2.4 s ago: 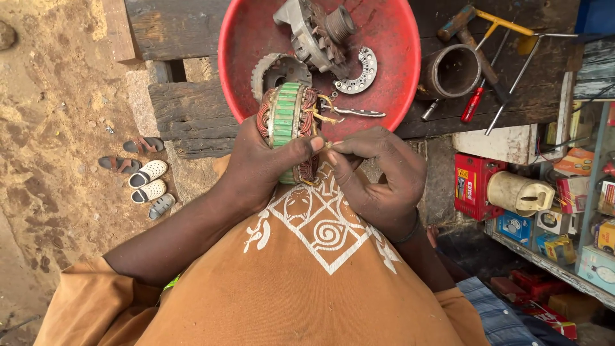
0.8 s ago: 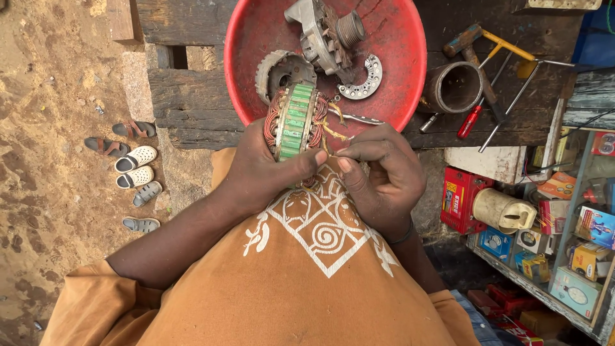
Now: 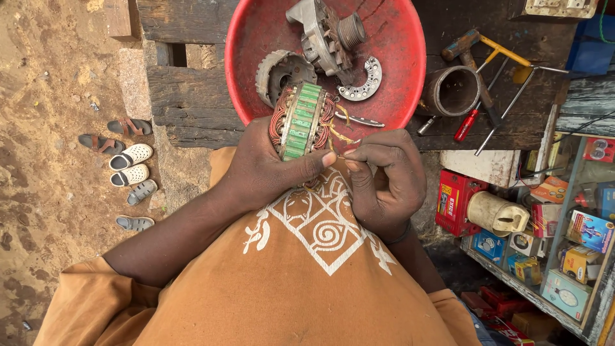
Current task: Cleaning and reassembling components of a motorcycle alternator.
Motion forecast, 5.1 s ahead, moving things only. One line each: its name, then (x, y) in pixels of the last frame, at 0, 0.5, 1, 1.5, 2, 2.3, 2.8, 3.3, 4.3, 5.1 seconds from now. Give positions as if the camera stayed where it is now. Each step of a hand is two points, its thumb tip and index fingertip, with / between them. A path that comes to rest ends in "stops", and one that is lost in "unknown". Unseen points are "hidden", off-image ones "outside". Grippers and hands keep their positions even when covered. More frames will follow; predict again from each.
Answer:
green stator ring with copper windings: (303, 130) (300, 131) (300, 130) (297, 127) (249, 121) (233, 130) (246, 147) (255, 154) (275, 169) (284, 177)
wooden tool drawer: hidden hidden hidden hidden hidden hidden hidden hidden (358, 154) (372, 161)
left hand: (331, 161)/(324, 142) (327, 154)/(319, 143) (326, 153)/(319, 142) (324, 148)/(317, 138) (257, 111)/(252, 97) (236, 119)/(233, 100) (258, 139)/(254, 122) (273, 154)/(269, 133) (292, 174)/(293, 156) (303, 180)/(303, 161)
right hand: (344, 157)/(354, 155) (347, 156)/(350, 147) (345, 155)/(349, 150) (356, 142)/(359, 140) (349, 142)/(351, 139) (396, 127)/(395, 126) (391, 132)/(404, 129) (392, 133)/(392, 137) (397, 157)/(370, 157) (405, 184)/(374, 182)

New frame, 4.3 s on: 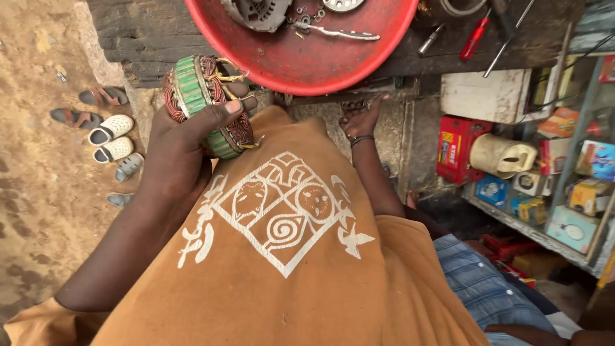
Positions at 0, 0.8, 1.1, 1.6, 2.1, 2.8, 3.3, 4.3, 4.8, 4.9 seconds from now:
green stator ring with copper windings: (208, 105) (221, 114) (226, 111) (239, 106) (233, 106) (238, 103) (239, 91) (223, 81) (176, 72) (168, 66)
wooden tool drawer: (346, 93) (363, 100) (363, 98) (357, 99) (364, 104) (357, 103) (363, 105) hidden hidden hidden
left hand: (229, 109)/(231, 87) (242, 114)/(246, 93) (253, 118)/(253, 93) (262, 114)/(266, 93) (259, 115)/(263, 89) (262, 114)/(265, 90) (259, 99)/(260, 69) (245, 84)/(233, 60) (173, 74)/(179, 48) (121, 51)/(154, 40)
right hand: (389, 92)/(359, 96) (401, 122)/(367, 124) (402, 119)/(368, 123) (394, 122)/(363, 125) (402, 126)/(369, 122) (384, 128)/(362, 134) (379, 133)/(352, 133) (396, 90)/(388, 92) (373, 108)/(368, 110) (373, 108)/(368, 112)

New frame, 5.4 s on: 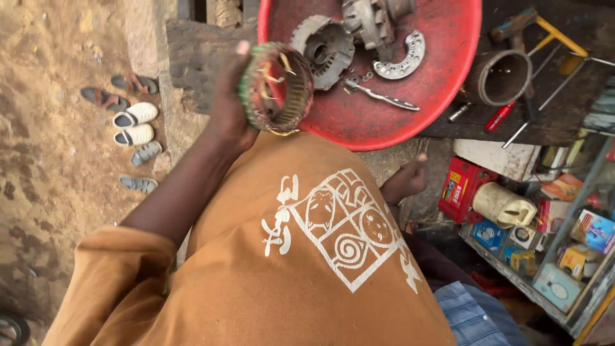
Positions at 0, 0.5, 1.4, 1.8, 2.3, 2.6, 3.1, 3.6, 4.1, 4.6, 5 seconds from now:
green stator ring with copper windings: (277, 88) (334, 99) (349, 85) (352, 88) (352, 83) (355, 87) (391, 94) (412, 86) (402, 87) (398, 85) (389, 89)
grey slotted alternator end cover: (322, 52) (322, 52) (322, 52) (313, 59) (324, 61) (331, 54) (303, 34) stops
left hand: (237, 50)/(271, 55) (328, 54)/(348, 75) (270, 54)/(282, 60) (286, 62)/(279, 44) (317, 84)/(298, 51) (328, 78)/(321, 21) (293, 35)/outside (336, 95)/(338, 92) (331, 91)/(332, 88) (315, 94)/(312, 85) (238, 89)/(212, 65)
right hand: (414, 154)/(402, 164) (353, 104)/(349, 102) (371, 91)/(372, 109) (371, 92)/(376, 107) (367, 83)/(380, 102) (371, 93)/(382, 94) (408, 102)/(415, 101) (427, 106)/(426, 110) (422, 101)/(425, 102) (421, 97)/(423, 97) (411, 97)/(420, 92)

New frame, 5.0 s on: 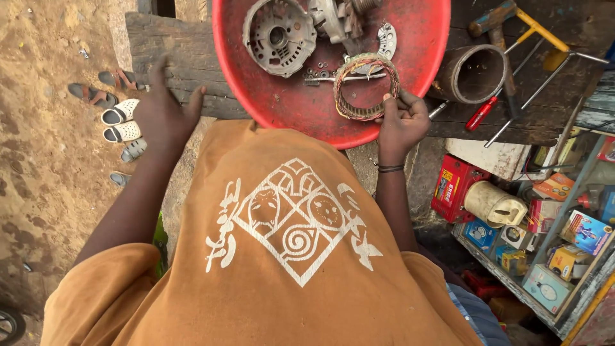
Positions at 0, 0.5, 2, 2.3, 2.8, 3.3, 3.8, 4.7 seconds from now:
green stator ring with copper windings: (366, 87) (366, 85) (301, 78) (287, 79) (242, 67) (214, 98) (177, 114) (204, 111)
left hand: (203, 91)/(173, 66) (270, 101)/(271, 103) (242, 106)/(234, 87) (268, 93)/(259, 78) (217, 89)/(218, 73) (193, 122)/(190, 103) (163, 140)/(161, 123) (186, 133)/(179, 119)
right hand: (389, 96)/(399, 91) (388, 96)/(398, 90) (330, 86)/(337, 80) (322, 86)/(328, 77) (350, 90)/(342, 73) (332, 97)/(323, 81) (278, 107)/(258, 87) (291, 84)/(283, 83)

